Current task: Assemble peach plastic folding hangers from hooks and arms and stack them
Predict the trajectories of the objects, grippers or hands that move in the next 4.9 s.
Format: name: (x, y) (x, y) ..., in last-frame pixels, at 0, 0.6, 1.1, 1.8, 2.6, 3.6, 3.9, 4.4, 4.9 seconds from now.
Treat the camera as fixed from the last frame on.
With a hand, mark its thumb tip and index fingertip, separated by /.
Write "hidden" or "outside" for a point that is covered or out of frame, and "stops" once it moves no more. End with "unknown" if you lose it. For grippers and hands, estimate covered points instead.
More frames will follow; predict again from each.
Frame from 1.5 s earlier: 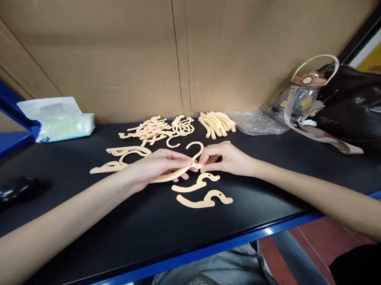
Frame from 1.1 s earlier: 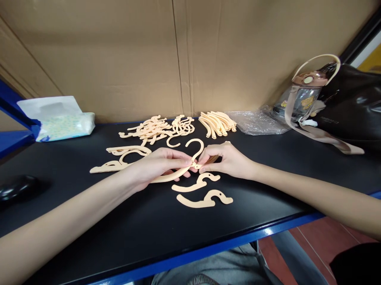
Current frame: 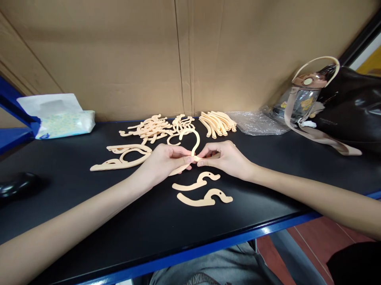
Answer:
peach folding hanger with hook: (193, 158) (203, 137) (205, 143) (206, 148) (206, 150) (201, 161) stops
peach hanger end piece: (198, 183) (198, 183) (198, 183) (198, 183) (200, 171) (168, 162) (169, 164) stops
left hand: (199, 158)/(197, 160) (195, 158)/(198, 148) (193, 161)/(193, 161) (196, 163)/(193, 162) (198, 171)/(194, 175) (182, 173)/(161, 169) (182, 170)/(163, 172) stops
right hand: (196, 164)/(199, 163) (206, 142)/(209, 136) (207, 147)/(210, 142) (210, 151)/(211, 145) (211, 170)/(211, 172) (195, 166)/(193, 165) (197, 163)/(195, 162) stops

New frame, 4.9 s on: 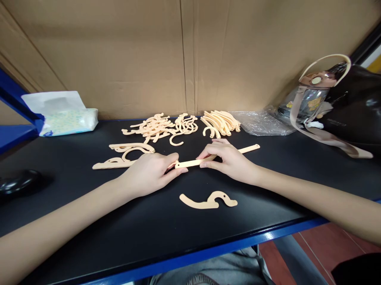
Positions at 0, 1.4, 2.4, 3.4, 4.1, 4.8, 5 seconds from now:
peach folding hanger with hook: (205, 159) (206, 161) (208, 163) (212, 167) (218, 165) stops
peach hanger end piece: (173, 165) hidden (175, 157) (187, 167) (183, 170) stops
peach hanger hook: (173, 141) (173, 141) (173, 141) (173, 141) (171, 139) (188, 130) (189, 128)
left hand: (185, 168)/(167, 172) (172, 170)/(171, 173) (173, 161)/(177, 163) (185, 177)/(191, 164) (186, 180)/(191, 170) (186, 179)/(192, 171) (186, 181)/(192, 173)
right hand: (199, 166)/(200, 164) (200, 167)/(199, 165) (203, 170)/(205, 170) (200, 178)/(208, 171) (172, 144)/(176, 144) (191, 132)/(195, 132) (193, 128)/(194, 127)

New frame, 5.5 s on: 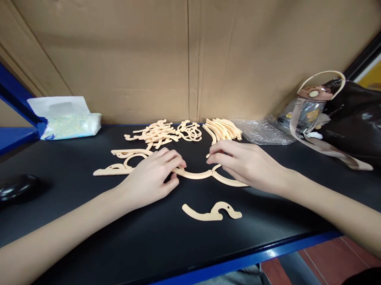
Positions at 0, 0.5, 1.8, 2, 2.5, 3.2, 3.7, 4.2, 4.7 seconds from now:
peach folding hanger with hook: (212, 172) (212, 173) (176, 180) (176, 182) (163, 171) (164, 172) (170, 169) stops
peach hanger end piece: (213, 213) (213, 213) (237, 204) (249, 183) (244, 178) (223, 172) (237, 180) (239, 175) (231, 178)
left hand: (175, 173)/(184, 170) (180, 171)/(186, 171) (181, 168)/(186, 169) (176, 171)/(188, 171) (210, 198)/(214, 174) (210, 180)/(207, 181) (211, 181)/(209, 183) (212, 181)/(208, 180) (214, 183)/(209, 182)
right hand: (223, 159)/(211, 163) (226, 161)/(221, 164) (240, 190)/(239, 204) (245, 174)/(249, 187) (233, 177)/(240, 177) (225, 178)/(222, 178) (221, 177)/(224, 182) (226, 181)/(226, 182) (224, 179)/(227, 183)

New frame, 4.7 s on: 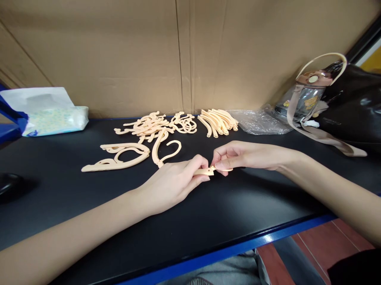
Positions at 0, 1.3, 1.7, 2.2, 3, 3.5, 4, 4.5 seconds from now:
peach hanger end piece: (163, 136) (170, 138) (172, 137) (171, 137) (173, 139) (172, 137) stops
peach hanger end piece: (224, 169) (238, 177) (237, 181) (234, 173) (229, 164) (220, 166) stops
left hand: (207, 175)/(203, 174) (208, 183)/(207, 180) (207, 178)/(210, 174) (205, 176)/(207, 168) stops
right hand: (217, 171)/(221, 175) (216, 182)/(221, 179) (216, 179)/(214, 175) (221, 189)/(204, 169) (224, 171)/(222, 166) (217, 170)/(228, 173) (213, 169)/(227, 175) (213, 167)/(226, 174)

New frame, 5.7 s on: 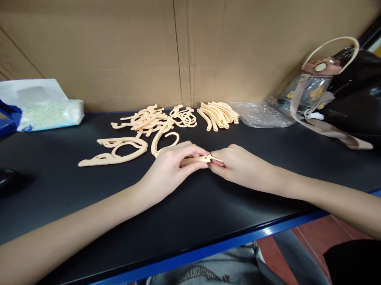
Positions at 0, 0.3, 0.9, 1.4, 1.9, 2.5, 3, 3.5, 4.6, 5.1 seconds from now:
peach folding hanger with hook: (157, 154) (157, 151) (158, 154) (162, 156) (183, 168) (180, 167) (196, 190) (197, 190) (201, 163) (140, 142)
peach hanger end piece: (167, 127) (161, 126) (168, 128) (171, 130) (173, 132) (175, 133) (179, 161) (184, 163) hidden hidden
peach hanger end piece: (218, 160) (216, 163) (223, 165) (224, 157) (223, 153) (208, 162) (210, 161) (198, 158) (197, 152) hidden
left hand: (205, 162)/(210, 157) (205, 164)/(206, 164) (207, 166)/(205, 166) (198, 170)/(212, 165) (190, 151)/(188, 131) (179, 148)/(181, 127) (172, 150)/(183, 130) (179, 160)/(197, 143) (204, 180)/(201, 145) (143, 151)/(146, 119)
right hand: (212, 163)/(226, 170) (211, 164)/(219, 173) (209, 173)/(218, 166) (226, 166)/(223, 158) (220, 160)/(229, 153) (221, 175)/(209, 169) (220, 151)/(213, 156) (209, 165)/(204, 160) (211, 173)/(208, 153) (213, 164)/(207, 150)

